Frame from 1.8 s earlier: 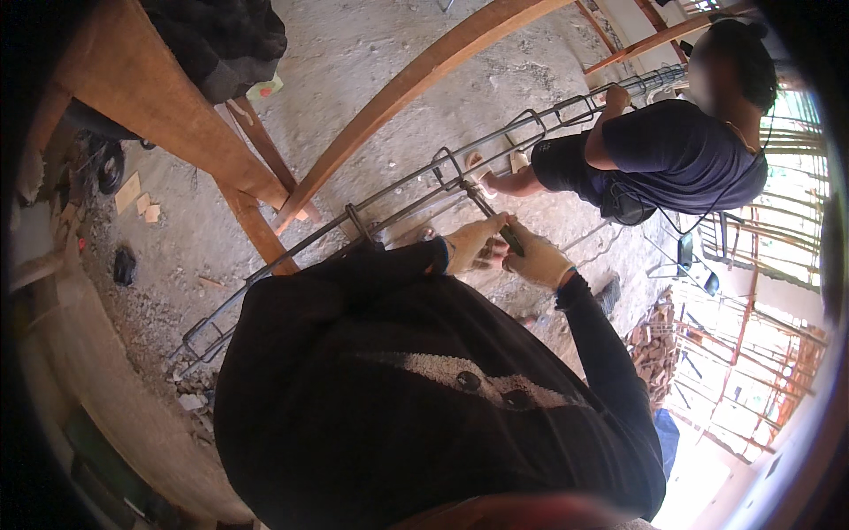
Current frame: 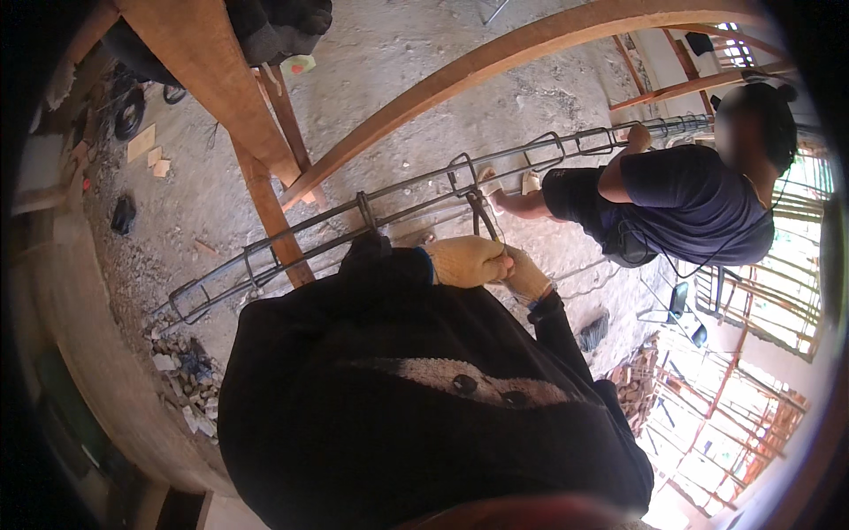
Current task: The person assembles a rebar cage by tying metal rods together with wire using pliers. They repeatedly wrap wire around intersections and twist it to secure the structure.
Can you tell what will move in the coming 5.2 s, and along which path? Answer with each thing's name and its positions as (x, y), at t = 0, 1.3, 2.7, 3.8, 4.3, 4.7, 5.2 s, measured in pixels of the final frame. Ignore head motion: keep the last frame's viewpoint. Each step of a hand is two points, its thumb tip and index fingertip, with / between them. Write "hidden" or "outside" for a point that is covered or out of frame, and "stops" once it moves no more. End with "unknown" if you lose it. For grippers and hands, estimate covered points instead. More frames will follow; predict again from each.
left hand: (510, 266)/(498, 266) (494, 296)/(463, 286) (473, 166)/(442, 179) (473, 164)/(466, 171) (469, 164)/(462, 172) (472, 164)/(465, 171) (477, 170)/(462, 175)
right hand: (486, 266)/(484, 254) (499, 259)/(481, 234) (507, 243)/(481, 247) (495, 257)/(481, 238) (501, 259)/(481, 238) (488, 259)/(475, 238) (501, 249)/(479, 238)

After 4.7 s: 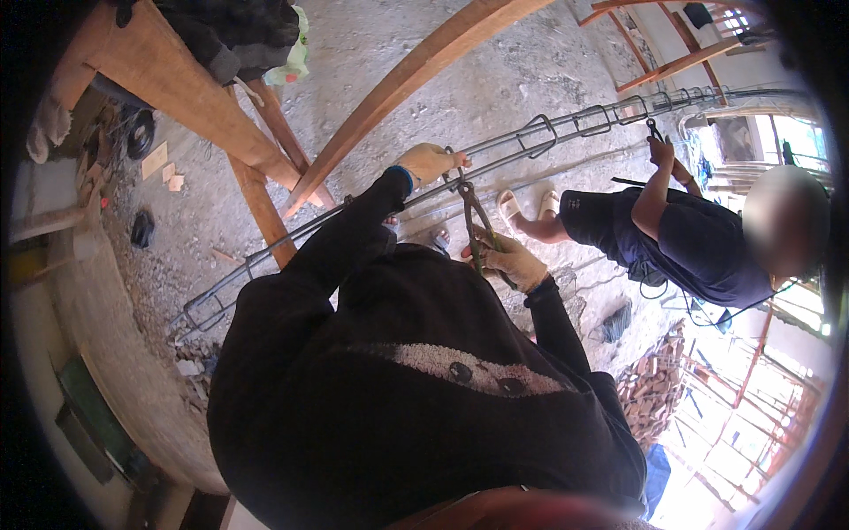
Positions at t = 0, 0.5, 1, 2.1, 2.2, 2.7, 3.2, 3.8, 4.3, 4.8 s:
green-handled pliers: (480, 228) (485, 231) (484, 227) (486, 227) (487, 219) (492, 210) (493, 214) (480, 227) (482, 231) (487, 230)
left hand: (462, 158)/(457, 166) (466, 163)/(454, 170) (467, 163)/(470, 175) (470, 169)/(468, 179) (470, 169)/(469, 180) (471, 167)/(471, 179) (469, 167)/(469, 178) (467, 168)/(466, 179) (462, 168)/(462, 179) (461, 167)/(456, 176)
right hand: (482, 253)/(471, 233) (490, 241)/(471, 232) (484, 247)/(475, 234) (485, 250)/(492, 234) (483, 256)/(504, 231) (501, 243)/(512, 212) (504, 228)/(510, 217) (480, 259)/(481, 239) (481, 246)/(479, 244) (485, 225)/(465, 228)

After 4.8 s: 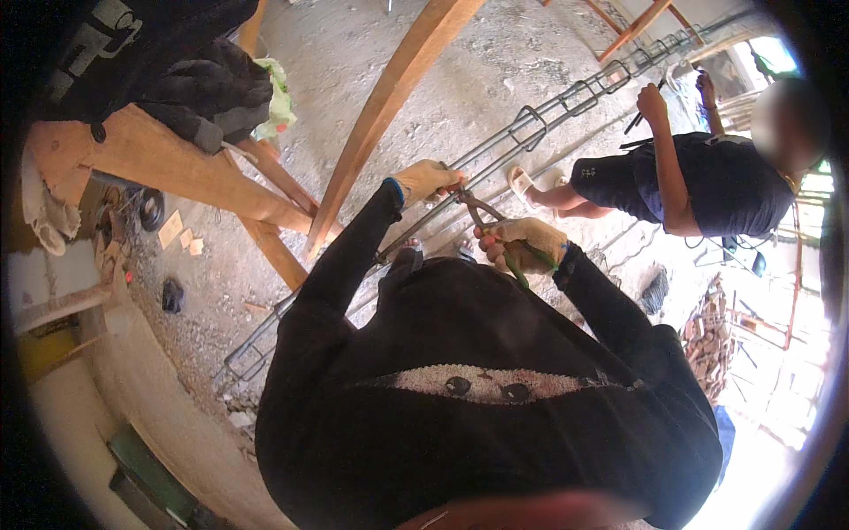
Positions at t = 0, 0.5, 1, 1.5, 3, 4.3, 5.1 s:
left hand: (460, 177)/(458, 186) (447, 266)/(446, 282) (462, 218)/(485, 225) (500, 217)/(504, 220) (476, 188)/(459, 181) (487, 192)/(502, 203) (478, 196)/(472, 206)
right hand: (494, 228)/(476, 235) (490, 235)/(473, 238) (496, 231)/(480, 237) (509, 264)/(517, 226) (525, 251)/(496, 249) (521, 242)/(494, 250) (522, 269)/(517, 253)

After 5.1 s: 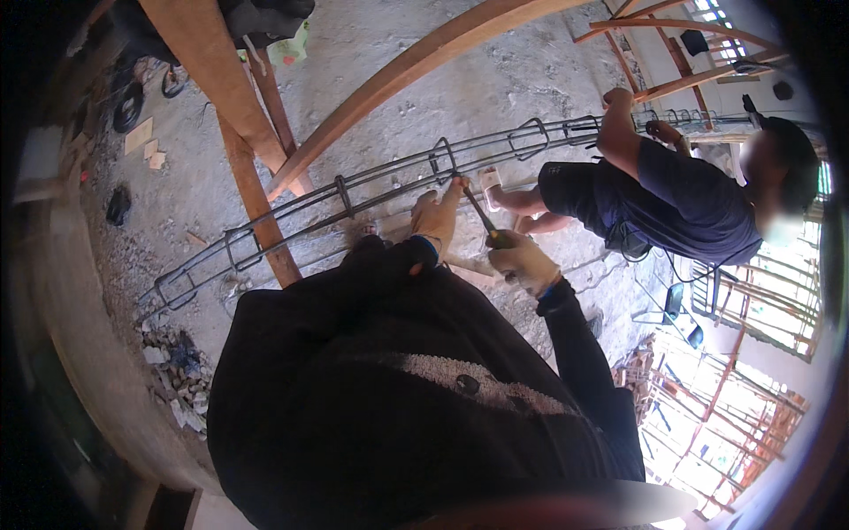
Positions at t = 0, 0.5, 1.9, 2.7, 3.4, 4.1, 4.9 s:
left hand: (464, 182)/(452, 192) (450, 211)/(455, 223) (453, 228)/(453, 230) (471, 206)/(473, 210) (486, 197)/(495, 209) (487, 196)/(503, 210) (506, 245)/(502, 260)
right hand: (488, 263)/(485, 248) (509, 246)/(487, 242) (490, 254)/(475, 246) (504, 255)/(473, 246) (500, 252)/(508, 241) (503, 260)/(478, 261) (496, 277)/(493, 260)

